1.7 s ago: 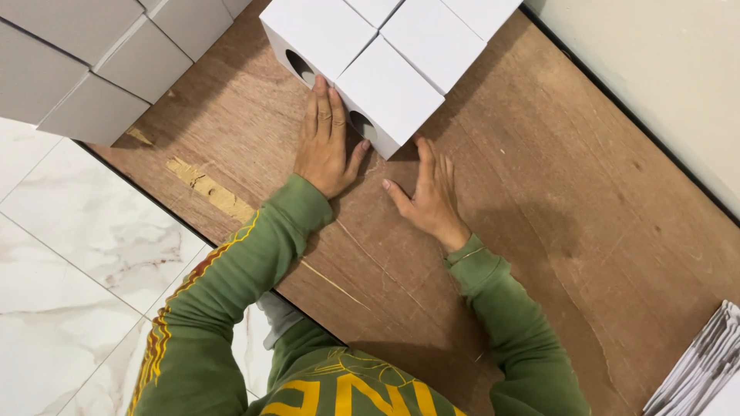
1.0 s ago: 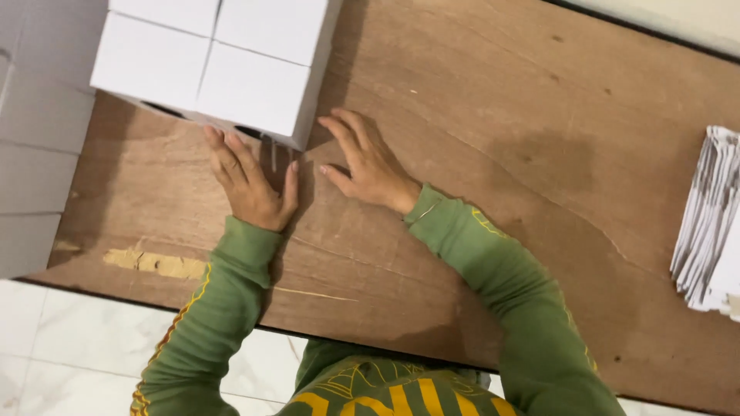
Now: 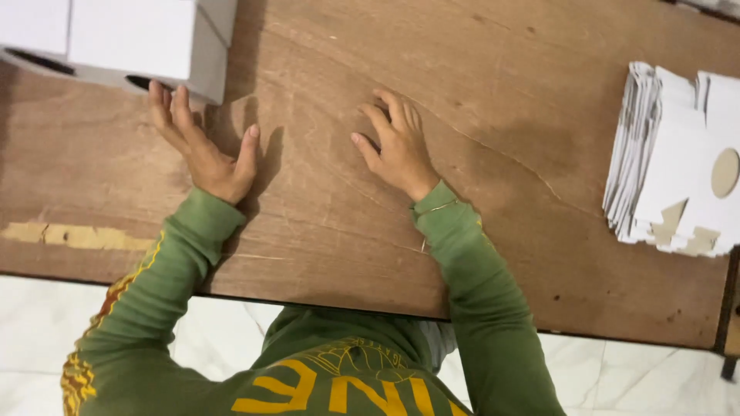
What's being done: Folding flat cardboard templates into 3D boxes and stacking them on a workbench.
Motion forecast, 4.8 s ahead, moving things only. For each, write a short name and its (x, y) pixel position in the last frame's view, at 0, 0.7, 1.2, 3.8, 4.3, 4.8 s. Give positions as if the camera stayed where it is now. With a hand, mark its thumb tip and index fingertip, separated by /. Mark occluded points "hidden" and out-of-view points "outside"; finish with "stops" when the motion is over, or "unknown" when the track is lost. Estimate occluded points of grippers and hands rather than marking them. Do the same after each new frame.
white folded box with oval window: (141, 42) (316, 43) (321, 19) stops
flat white cardboard template with oval window: (700, 171) (700, 171) (700, 171) (659, 198) (696, 273) outside
left hand: (252, 127)/(182, 88) (347, 108)/(292, 60) (217, 30)/outside (622, 177)/(616, 143) (678, 281)/(686, 227) (725, 320)/(718, 256)
right hand: (355, 135)/(363, 109) (347, 144)/(358, 83) (345, 138)/(368, 79) unknown

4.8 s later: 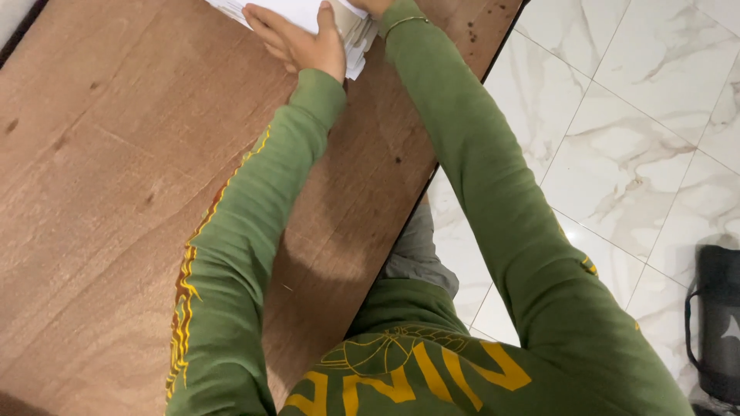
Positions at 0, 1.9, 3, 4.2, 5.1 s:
flat white cardboard template with oval window: (303, 14) (42, 262) outside outside outside
left hand: (324, 6)/(244, 9) (46, 211)/outside (48, 307)/(47, 269) (21, 287)/outside (11, 304)/outside
right hand: outside (41, 204)/(32, 167) (82, 242)/(61, 193) (74, 222)/(59, 184) (110, 211)/(77, 152)

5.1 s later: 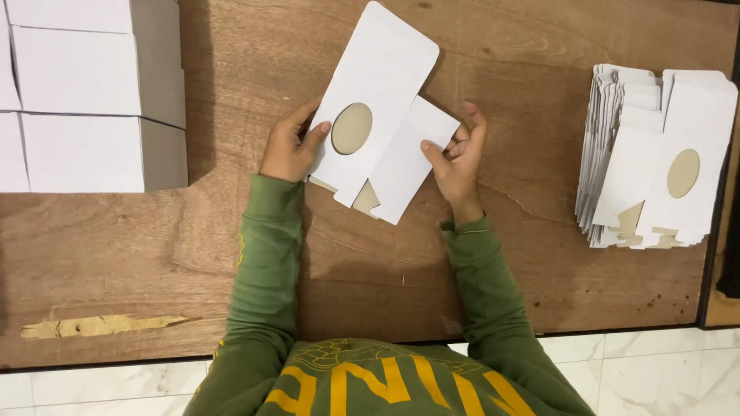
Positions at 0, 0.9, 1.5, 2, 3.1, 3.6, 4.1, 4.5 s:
flat white cardboard template with oval window: (377, 133) (381, 189) (386, 179) stops
left hand: (333, 122)/(331, 95) (387, 146)/(387, 128) (403, 127)/(401, 120) (403, 126)/(399, 119) (396, 124)/(395, 124) (392, 122)/(390, 125) (388, 124)/(386, 125) (385, 124)/(381, 123)
right hand: (424, 145)/(469, 109) (402, 141)/(410, 130) (407, 123)/(406, 119) (406, 125)/(405, 118) (403, 124)/(402, 122) stops

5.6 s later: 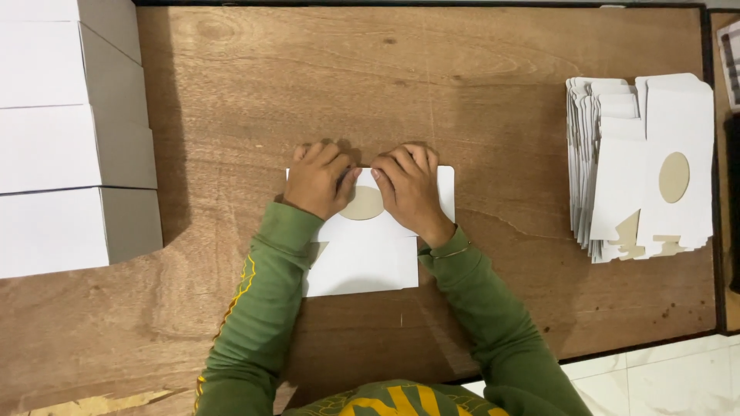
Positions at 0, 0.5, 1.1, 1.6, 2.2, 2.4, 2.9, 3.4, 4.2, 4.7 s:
left hand: (356, 173)/(351, 169) (356, 172)/(348, 172) (344, 168)/(332, 170) (344, 165)/(332, 169) (351, 173)/(342, 171) (353, 171)/(345, 170) (355, 170)/(348, 173) (360, 171)/(354, 173) stops

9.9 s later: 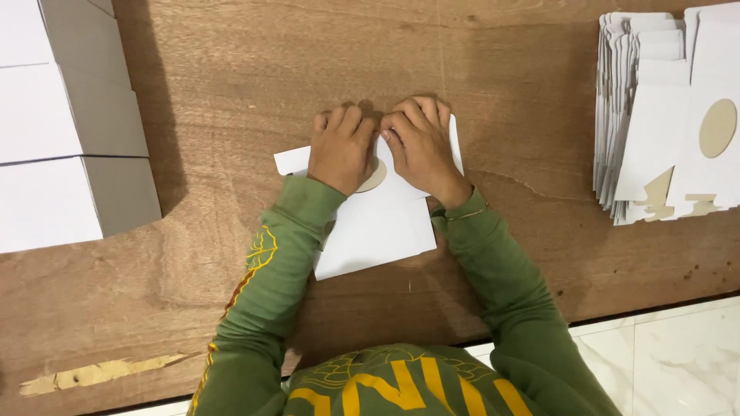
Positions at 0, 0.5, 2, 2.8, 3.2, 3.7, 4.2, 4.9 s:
left hand: (375, 133)/(371, 136) (371, 133)/(366, 135) (364, 134)/(353, 136) (354, 133)/(344, 134) (352, 130)/(340, 131) (352, 131)/(339, 133) (355, 130)/(330, 132) (361, 129)/(334, 134)

